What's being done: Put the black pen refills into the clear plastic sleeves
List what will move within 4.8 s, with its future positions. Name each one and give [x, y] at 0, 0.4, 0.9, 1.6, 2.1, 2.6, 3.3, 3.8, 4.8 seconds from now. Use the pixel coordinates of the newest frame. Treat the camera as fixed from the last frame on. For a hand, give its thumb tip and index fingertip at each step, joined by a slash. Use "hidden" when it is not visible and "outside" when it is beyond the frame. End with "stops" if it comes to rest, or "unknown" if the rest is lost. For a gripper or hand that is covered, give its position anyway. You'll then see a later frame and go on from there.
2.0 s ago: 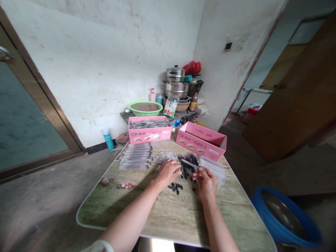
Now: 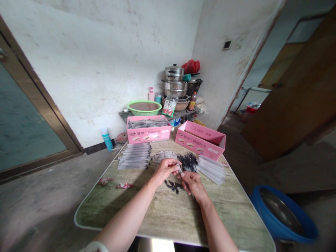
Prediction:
clear plastic pen barrel: [186, 182] [188, 182] [185, 177] [179, 173] [121, 147] [123, 159] [127, 175] stops
clear plastic pen barrel: hidden hidden hidden hidden hidden hidden hidden [205, 174] [195, 170]
left hand: [181, 167]/[181, 165] [183, 167]/[185, 167] [179, 162]/[179, 161] [179, 162]/[179, 160] [131, 146]/[128, 145] unknown
right hand: [183, 173]/[179, 179] [186, 172]/[181, 179] [185, 171]/[182, 180] [182, 171]/[181, 180] [186, 170]/[183, 170] [211, 168]/[205, 171] [204, 174]/[205, 174] [206, 168]/[205, 172] [197, 168]/[198, 169]

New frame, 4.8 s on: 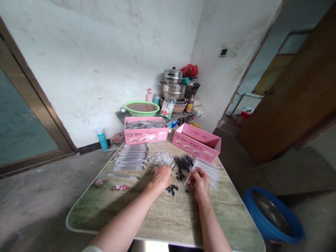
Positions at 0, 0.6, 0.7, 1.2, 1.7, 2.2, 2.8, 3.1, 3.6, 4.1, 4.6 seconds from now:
clear plastic pen barrel: [191, 172] [190, 173] [190, 173] [192, 173] [196, 170] [198, 170] [199, 170] [193, 171] [194, 169] stops
black pen refill: [171, 170] [168, 170] [168, 170] [167, 169] [171, 171] [174, 169] [175, 171] [179, 172] hidden hidden hidden
left hand: [170, 175]/[170, 176] [162, 171]/[164, 173] [164, 172]/[165, 173] [162, 174]/[162, 176] [166, 173]/[162, 172] [168, 171]/[164, 171] [169, 172]/[165, 172] [173, 172]/[172, 172] [159, 155]/[159, 155] [165, 168]/[167, 167] [162, 164]/[165, 164]
right hand: [193, 169]/[194, 171] [192, 170]/[192, 172] [192, 171]/[192, 172] [193, 170]/[194, 173] [198, 169]/[199, 170] [201, 169]/[202, 171] [201, 169]/[203, 171] [196, 170]/[196, 171] stops

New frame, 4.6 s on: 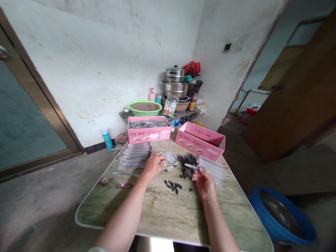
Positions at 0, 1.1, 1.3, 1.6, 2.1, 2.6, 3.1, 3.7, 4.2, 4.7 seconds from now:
clear pen tip: [164, 160] [177, 165] stops
left hand: [165, 163]/[168, 162] [177, 165]/[176, 165] [178, 165]/[176, 165] [178, 166]/[177, 165] [179, 165]/[177, 166] [179, 166]/[177, 165] [180, 167]/[177, 166] [178, 162]/[175, 170] [178, 162]/[175, 169] [179, 165]/[175, 171]
right hand: [200, 169]/[200, 169] [194, 171]/[194, 169] [194, 171]/[194, 169] [193, 170]/[194, 168] [193, 170]/[193, 169] [193, 170]/[193, 169] [194, 168]/[193, 173] stops

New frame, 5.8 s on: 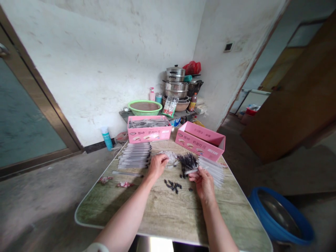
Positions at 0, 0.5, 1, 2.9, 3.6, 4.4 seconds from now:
clear plastic pen barrel: [195, 170] [192, 172] [183, 176] [126, 150] [132, 147] hidden
left hand: [168, 161]/[170, 161] [174, 167]/[176, 166] [174, 159]/[174, 159] [124, 147]/[124, 146] [136, 146]/[133, 141] [164, 160]/[168, 158]
right hand: [199, 167]/[197, 172] [194, 168]/[192, 171] [182, 173]/[179, 176] [186, 170]/[183, 172] [208, 169]/[203, 171] [215, 175]/[215, 175]

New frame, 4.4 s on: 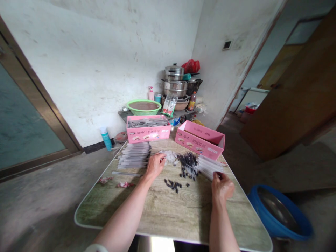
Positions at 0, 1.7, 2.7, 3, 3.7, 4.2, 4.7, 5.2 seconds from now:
clear plastic pen barrel: [218, 175] [200, 169] [196, 169] [198, 169] [200, 169] [200, 168] [199, 167] [195, 167]
black pen refill: hidden hidden hidden [183, 167] [178, 162] [181, 164] [183, 164] hidden
left hand: [165, 160]/[168, 157] [174, 168]/[177, 170] [178, 169]/[180, 172] [180, 165]/[182, 166] [177, 159]/[173, 159] [178, 161]/[174, 161] [178, 161]/[174, 161] [184, 167]/[183, 160]
right hand: [216, 173]/[215, 174] [200, 168]/[203, 173] [196, 168]/[198, 172] [198, 168]/[199, 171] [200, 169]/[202, 171] [199, 169]/[200, 169] [199, 168]/[200, 167] [194, 168]/[195, 168]

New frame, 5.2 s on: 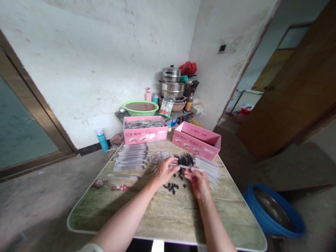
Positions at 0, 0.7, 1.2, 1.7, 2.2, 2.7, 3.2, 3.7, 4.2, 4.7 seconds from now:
clear pen tip: hidden hidden [170, 166] [174, 165] [177, 167] stops
left hand: [180, 168]/[179, 161] [166, 163]/[169, 162] [168, 171]/[170, 175] [175, 164]/[176, 163] [177, 166]/[176, 166] [177, 166]/[177, 166] [178, 168]/[176, 166] [175, 162]/[175, 170] [177, 164]/[176, 169] [178, 165]/[176, 173]
right hand: [190, 169]/[191, 169] [199, 169]/[199, 171] [197, 169]/[197, 170] [194, 169]/[195, 169] [190, 170]/[191, 169] [189, 170]/[191, 169] [189, 169]/[190, 169] [191, 167]/[190, 171] stops

